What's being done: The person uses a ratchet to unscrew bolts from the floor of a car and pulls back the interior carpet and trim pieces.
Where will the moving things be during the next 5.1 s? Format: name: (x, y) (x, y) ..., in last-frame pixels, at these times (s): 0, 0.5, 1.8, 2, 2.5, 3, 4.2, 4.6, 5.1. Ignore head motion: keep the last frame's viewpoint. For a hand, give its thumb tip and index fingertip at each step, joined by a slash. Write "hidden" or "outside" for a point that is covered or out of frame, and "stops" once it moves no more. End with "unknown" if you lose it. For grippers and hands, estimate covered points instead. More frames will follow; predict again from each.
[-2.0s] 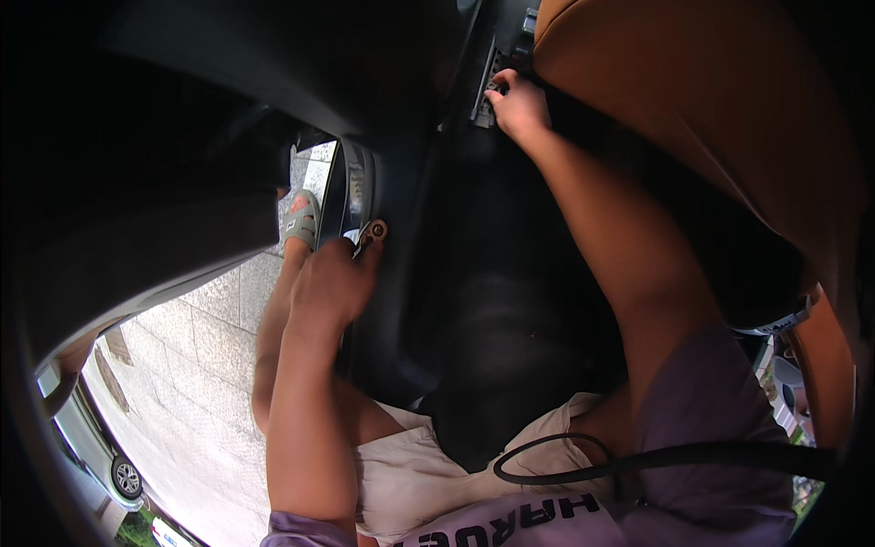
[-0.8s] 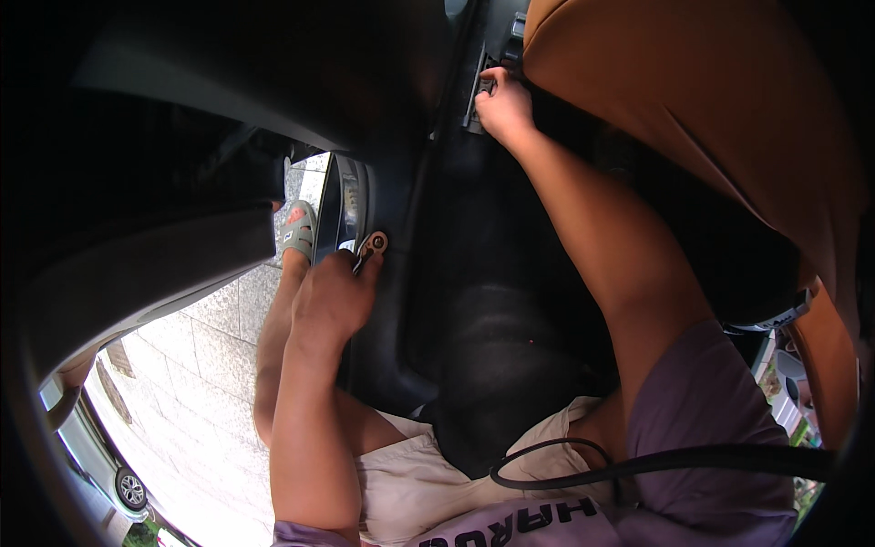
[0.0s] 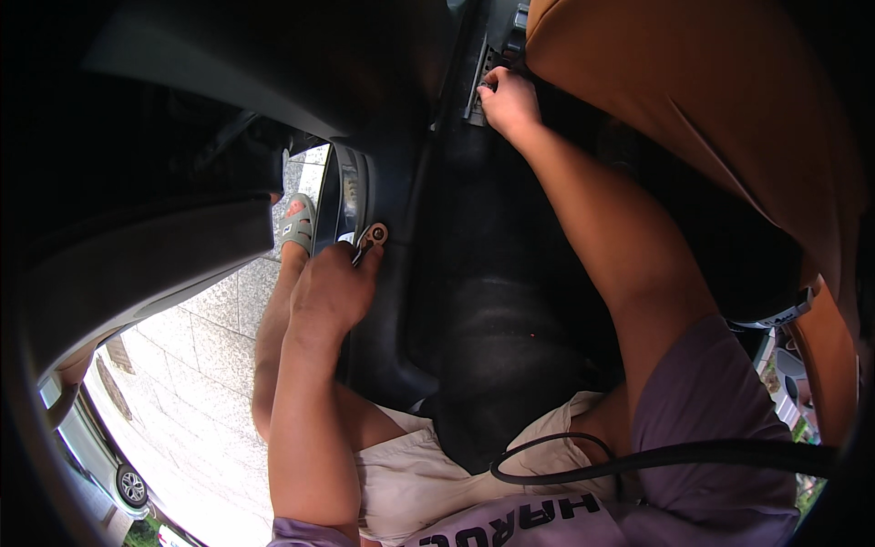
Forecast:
chrome ratchet wrench: (362, 248) (355, 243) (453, 238) (469, 237) (450, 256) (504, 322) stops
dark metal bolt: (488, 83) (540, 129) (166, 322) (205, 339) hidden hidden hidden hidden hidden
left hand: (372, 245)/(350, 265) (368, 243)/(344, 255) (464, 285)/(459, 273) (463, 280)/(458, 270) (439, 271)/(434, 266) (532, 328)/(511, 324) (536, 320)/(520, 321) stops
right hand: (484, 84)/(489, 76) (538, 104)/(537, 111) (162, 320)/(163, 321) (183, 326)/(184, 326) (684, 232)/(682, 234) (681, 190)/(682, 189) (676, 164)/(683, 156) (680, 162)/(685, 154) (679, 175)/(679, 173)

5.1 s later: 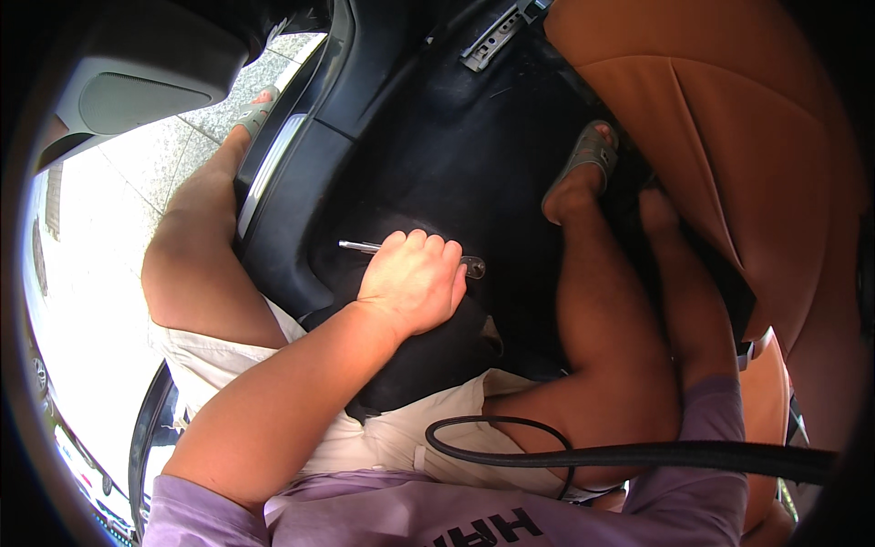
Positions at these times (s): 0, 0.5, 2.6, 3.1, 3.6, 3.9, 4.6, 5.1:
right hand: (645, 203)/(646, 202) (645, 206)/(647, 209) (653, 190)/(663, 198) (651, 188)/(657, 207) (649, 191)/(650, 212) (651, 189)/(650, 209) (654, 193)/(653, 201) (651, 192)/(656, 202)

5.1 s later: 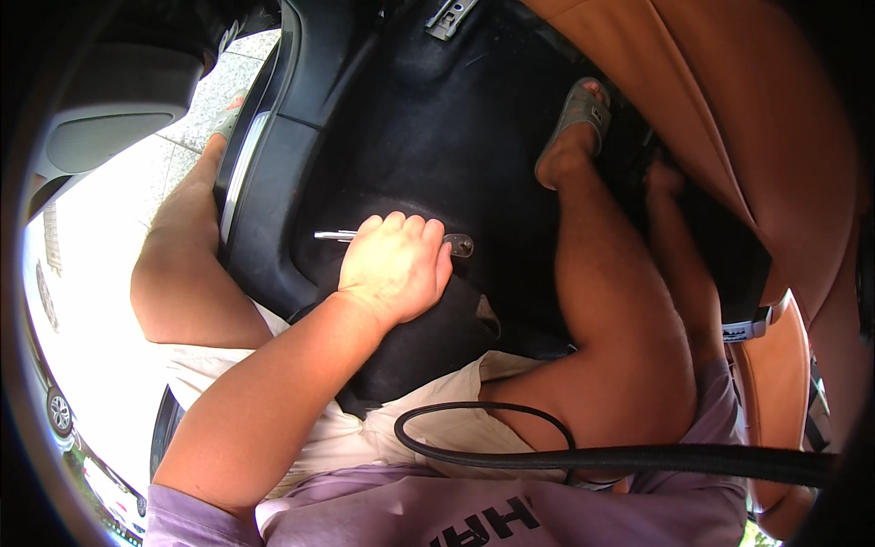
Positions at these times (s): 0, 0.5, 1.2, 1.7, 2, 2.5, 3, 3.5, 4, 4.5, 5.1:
chrome ratchet wrench: (403, 241) (404, 241) (406, 242) (410, 245) (411, 244) (412, 245) (410, 246) (364, 234) (385, 214) (384, 205) (350, 205)
black floor carpet: (440, 185) (440, 185) (440, 185) (440, 185) (440, 185) (440, 185) (440, 185) (420, 185) (427, 188) (434, 188) (422, 192)
left hand: (443, 247)/(425, 248) (443, 247)/(425, 248) (447, 249)/(429, 247) (450, 249)/(431, 250) (452, 249)/(433, 250) (451, 250)/(432, 250) (450, 251)/(431, 249) (378, 242)/(364, 237) (393, 215)/(385, 223) (393, 208)/(386, 218) (363, 204)/(362, 206)
right hand: (652, 148)/(658, 158) (656, 153)/(660, 161) (435, 61)/(395, 35) (443, 41)/(408, 12) (425, 38)/(398, 13) (430, 78)/(406, 45) (402, 66)/(397, 42) (427, 73)/(413, 51) (394, 68)/(391, 57) (390, 73)/(391, 65) (386, 72)/(406, 72)

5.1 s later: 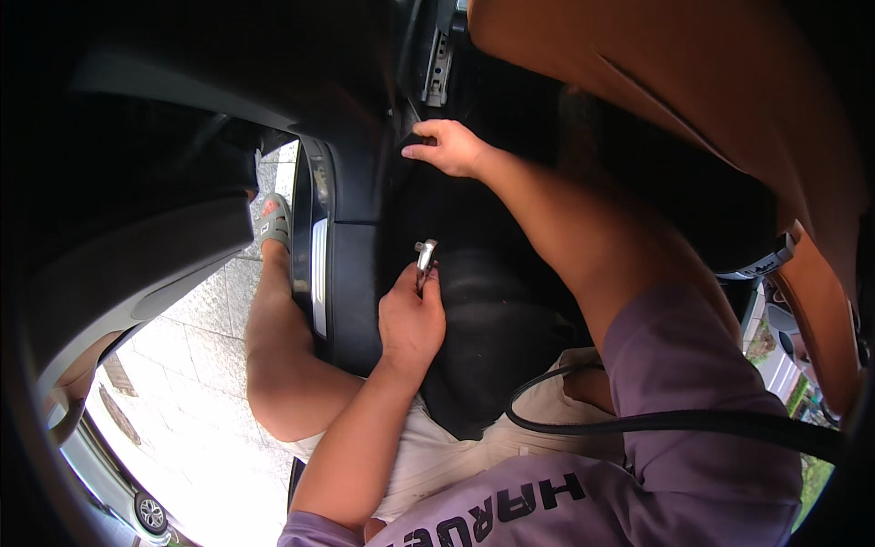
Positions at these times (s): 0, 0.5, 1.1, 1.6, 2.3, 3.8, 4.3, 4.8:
chrome ratchet wrench: (420, 276) (413, 234) (421, 206) (446, 247) (451, 246) (412, 334) (441, 335) (456, 340)
black floor carpet: (474, 249) (476, 250) (476, 251) (494, 261) (501, 273) (500, 289) (496, 282) (505, 306)
left hand: (431, 273)/(429, 273) (419, 236)/(419, 219) (416, 217)/(413, 213) (447, 254)/(452, 238) (446, 264)/(441, 254) (428, 340)/(418, 366) (458, 352)/(450, 362) (473, 359)/(461, 373)
right hand: (405, 153)/(420, 146) (396, 159)/(402, 144) (406, 165)/(411, 152) (426, 177)/(440, 186) (442, 171)/(457, 198) (463, 401)/(466, 391) (496, 411)/(504, 409) (457, 273)/(433, 273)

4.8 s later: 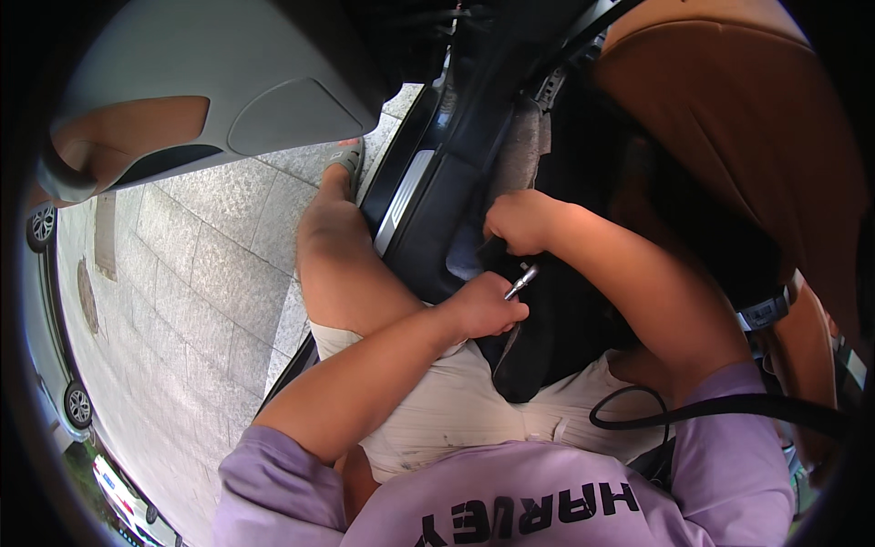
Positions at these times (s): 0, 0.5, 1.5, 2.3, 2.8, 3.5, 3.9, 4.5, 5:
chrome ratchet wrench: (514, 290) (506, 268) (461, 222) stops
black floor carpet: (563, 273) (579, 266) (568, 240) stops
left hand: (522, 313)/(509, 322) (534, 278)/(509, 287) (474, 228)/(472, 218) (477, 223)/(475, 224) (479, 225)/(477, 228) stops
right hand: (525, 239)/(502, 234) (592, 240)/(573, 235) (686, 196)/(686, 203) (688, 192)/(689, 201) (693, 188)/(694, 197) (693, 189)/(691, 201) (692, 186)/(692, 198) stops

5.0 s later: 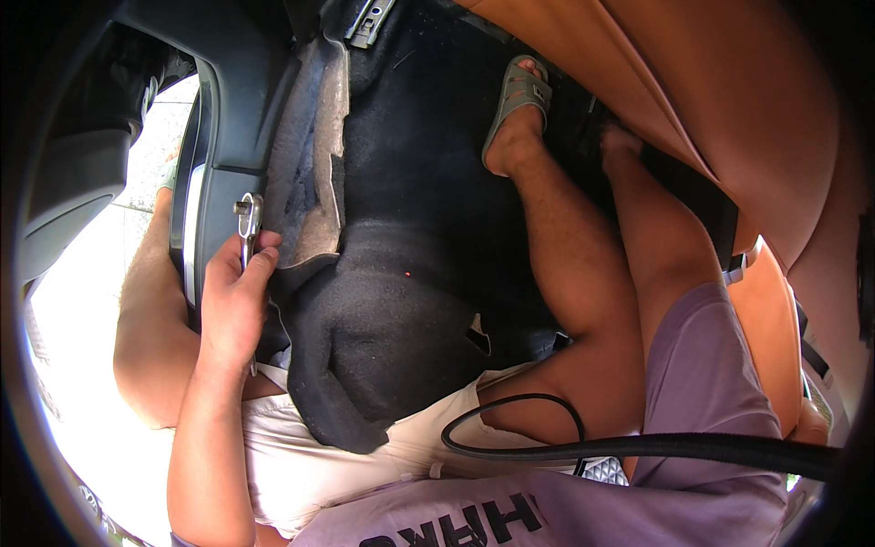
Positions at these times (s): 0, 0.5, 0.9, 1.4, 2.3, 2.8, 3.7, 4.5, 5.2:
chrome ratchet wrench: (246, 252) (247, 251) (249, 251) (248, 251) (248, 250) (248, 252) hidden (287, 203) (243, 249)
left hand: (269, 251)/(277, 249) (269, 249)/(276, 248) (269, 251)/(277, 248) (270, 252)/(277, 248) (269, 252)/(277, 248) (269, 249)/(277, 245) (329, 234)/(325, 207) (289, 207)/(284, 198) (266, 250)/(256, 261)
right hand: (607, 114)/(610, 120) (608, 109)/(614, 117) (607, 115)/(608, 124) (606, 112)/(606, 122) (595, 122)/(595, 124) (598, 120)/(600, 124) (96, 324)/(104, 333) (313, 265)/(298, 204) (494, 395)/(489, 391)

